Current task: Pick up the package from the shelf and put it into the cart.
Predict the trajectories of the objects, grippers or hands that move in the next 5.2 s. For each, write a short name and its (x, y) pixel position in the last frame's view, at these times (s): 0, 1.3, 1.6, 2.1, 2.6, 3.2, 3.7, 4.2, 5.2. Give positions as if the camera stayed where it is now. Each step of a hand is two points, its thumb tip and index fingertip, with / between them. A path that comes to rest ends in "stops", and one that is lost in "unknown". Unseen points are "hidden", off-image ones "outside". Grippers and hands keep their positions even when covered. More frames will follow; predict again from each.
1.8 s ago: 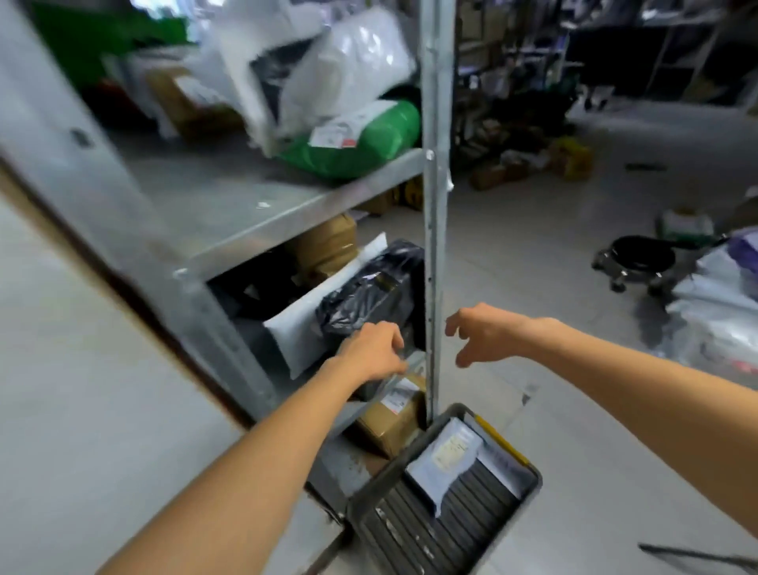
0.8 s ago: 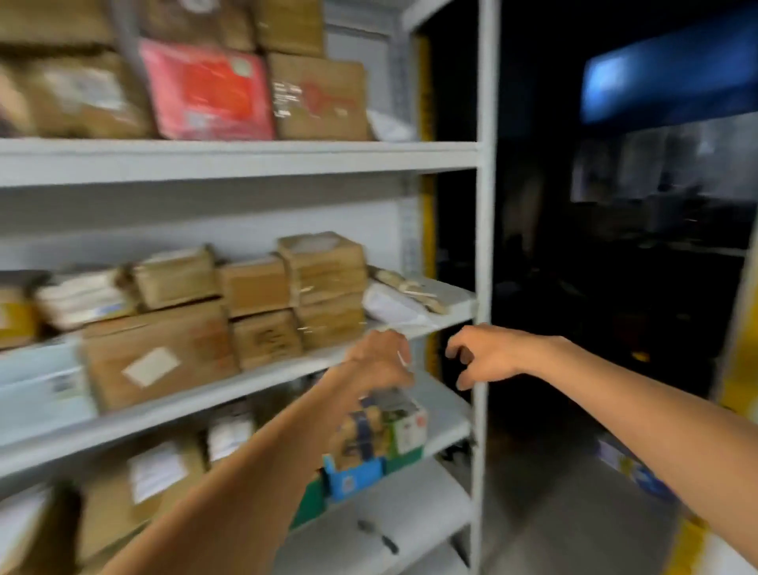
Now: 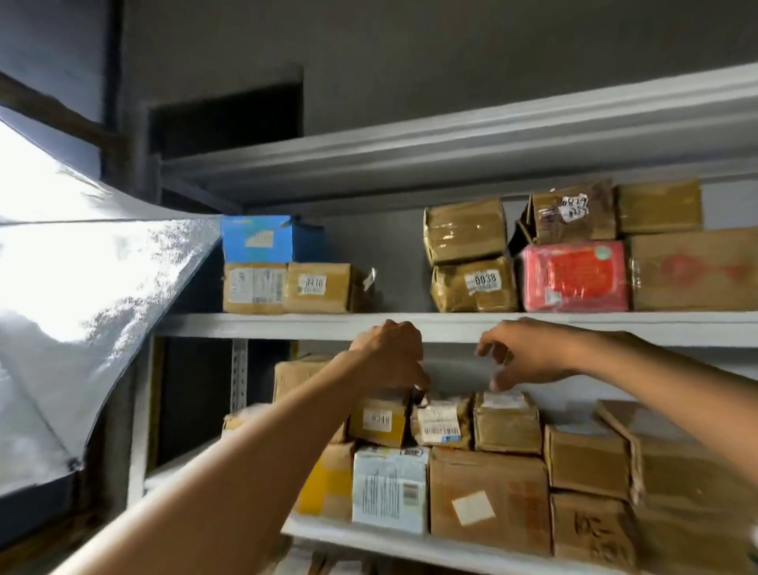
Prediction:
plain cardboard box with white shipping label: (465, 230) (461, 236) (464, 238) (463, 221) (460, 202) (498, 174) outside hidden hidden
left hand: (432, 379)/(423, 355) (430, 214)/(430, 210) (430, 203)/(426, 218) (445, 224)/(440, 216) (445, 245)/(435, 202) (490, 232)/(463, 173) outside unknown
right hand: (487, 387)/(474, 350) (468, 213)/(490, 212) (465, 192)/(492, 195) (477, 220)/(502, 198) (487, 236)/(497, 184) (538, 225)/(530, 160) outside unknown

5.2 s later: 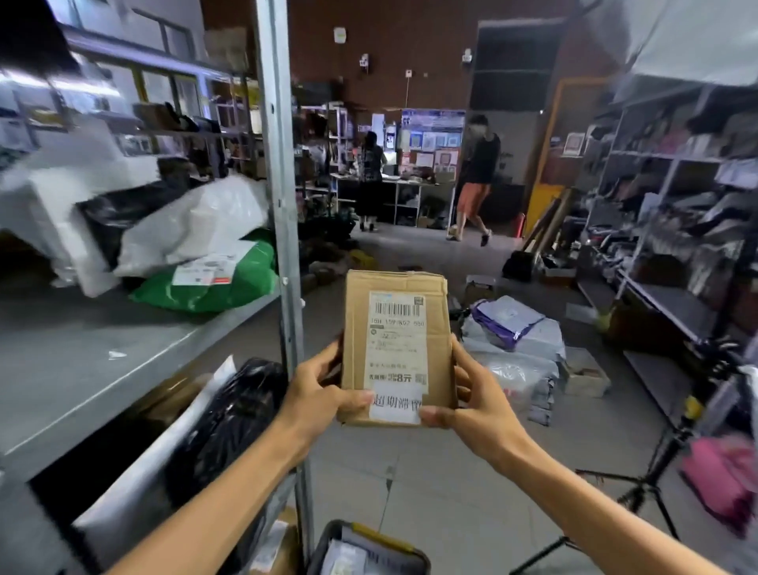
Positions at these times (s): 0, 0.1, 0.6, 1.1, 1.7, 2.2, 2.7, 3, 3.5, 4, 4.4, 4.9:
plain cardboard box with white shipping label: (397, 347) (407, 356) (405, 444) outside outside outside outside outside outside outside hidden hidden
left hand: (369, 402)/(361, 341) (382, 403)/(374, 347) (386, 471)/(383, 434) outside/(359, 568) outside outside (372, 517)/(374, 506) (389, 447)/(390, 437) (391, 389)/(387, 374) outside unknown
right hand: (421, 417)/(438, 329) (430, 422)/(439, 349) (415, 496)/(425, 442) outside outside outside (382, 533)/(385, 529) (398, 456)/(405, 444) (420, 388)/(432, 372) outside/(212, 522) unknown

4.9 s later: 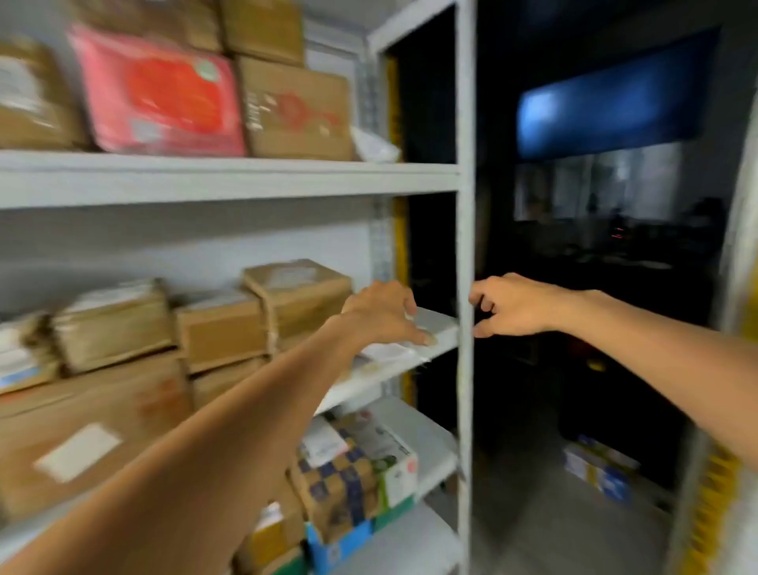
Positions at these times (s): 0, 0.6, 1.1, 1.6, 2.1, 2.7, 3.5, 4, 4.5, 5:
crumpled taped cardboard box labelled 0038: (36, 97) (36, 97) (36, 97) (36, 97) outside outside outside outside outside outside
left hand: (427, 338)/(418, 314) (33, 260)/(16, 224) outside outside outside outside outside outside outside outside
right hand: (470, 335)/(469, 304) (115, 235)/(116, 185) (53, 131)/(72, 118) outside/(23, 53) outside/(21, 55) outside/(28, 36) outside outside outside outside

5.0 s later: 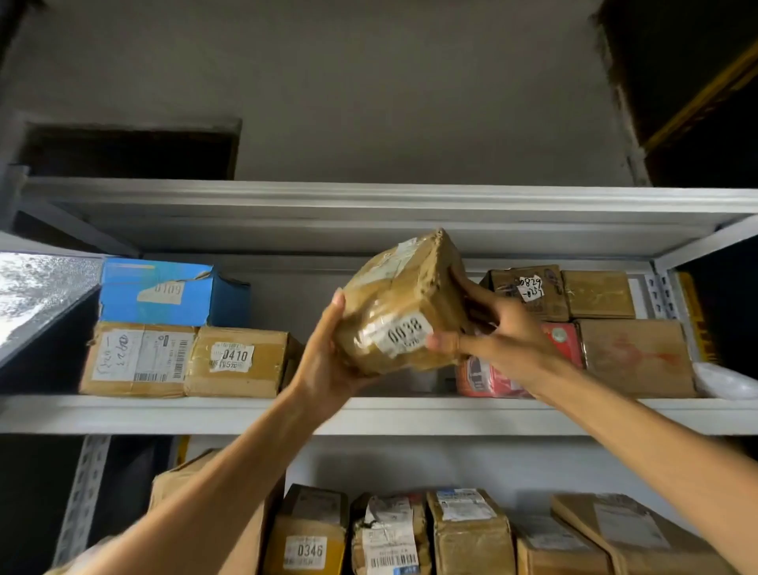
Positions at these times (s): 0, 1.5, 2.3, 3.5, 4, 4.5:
crumpled taped cardboard box labelled 0038: (400, 303) (358, 363) (363, 365) (372, 363) stops
left hand: (345, 297)/(376, 304) (345, 374)/(322, 351) (373, 384)/(360, 350) (528, 333)/(486, 316) (526, 294)/(505, 281) (511, 292)/(496, 271)
right hand: (430, 342)/(437, 272) (377, 371)/(384, 337) (392, 372)/(409, 349) (581, 328)/(585, 318) (531, 289)/(551, 279) (523, 278)/(565, 244)

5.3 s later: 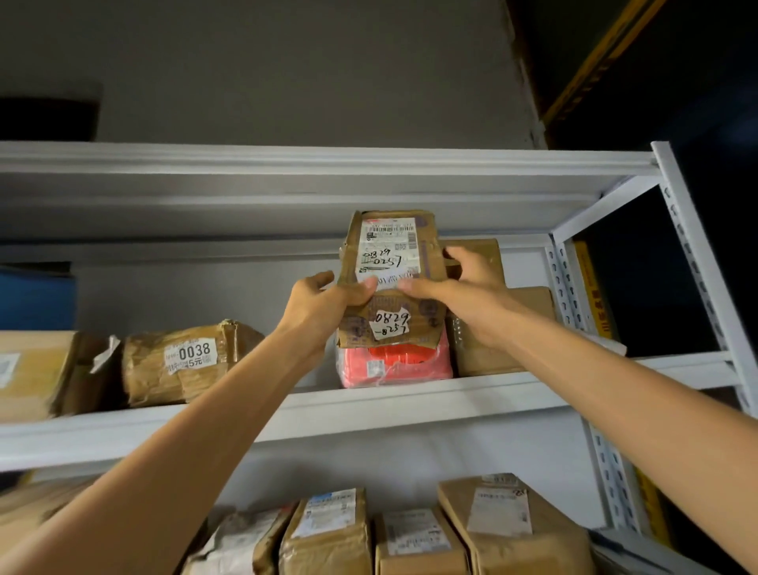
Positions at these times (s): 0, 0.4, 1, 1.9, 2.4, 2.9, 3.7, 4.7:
cardboard box with purple print and handwritten labels: (392, 279) (397, 267) (541, 280) hidden hidden hidden hidden hidden
left hand: (376, 286)/(351, 280) (387, 330)/(375, 286) (546, 384)/(523, 305) unknown
right hand: (396, 289)/(420, 255) (415, 345)/(422, 241) (606, 376)/(606, 224) unknown

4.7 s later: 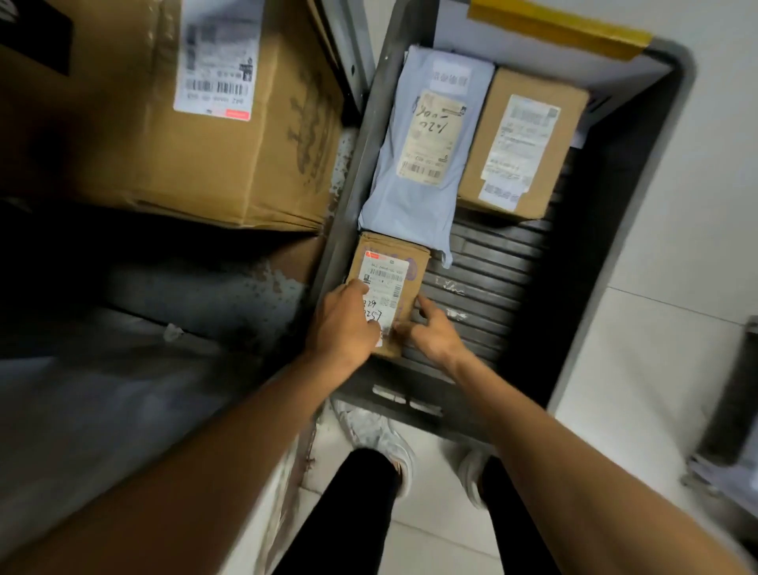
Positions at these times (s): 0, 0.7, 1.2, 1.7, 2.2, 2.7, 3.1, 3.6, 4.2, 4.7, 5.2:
cardboard box with purple print and handwritten labels: (386, 292) (377, 322) (377, 322) hidden hidden hidden hidden hidden hidden hidden hidden

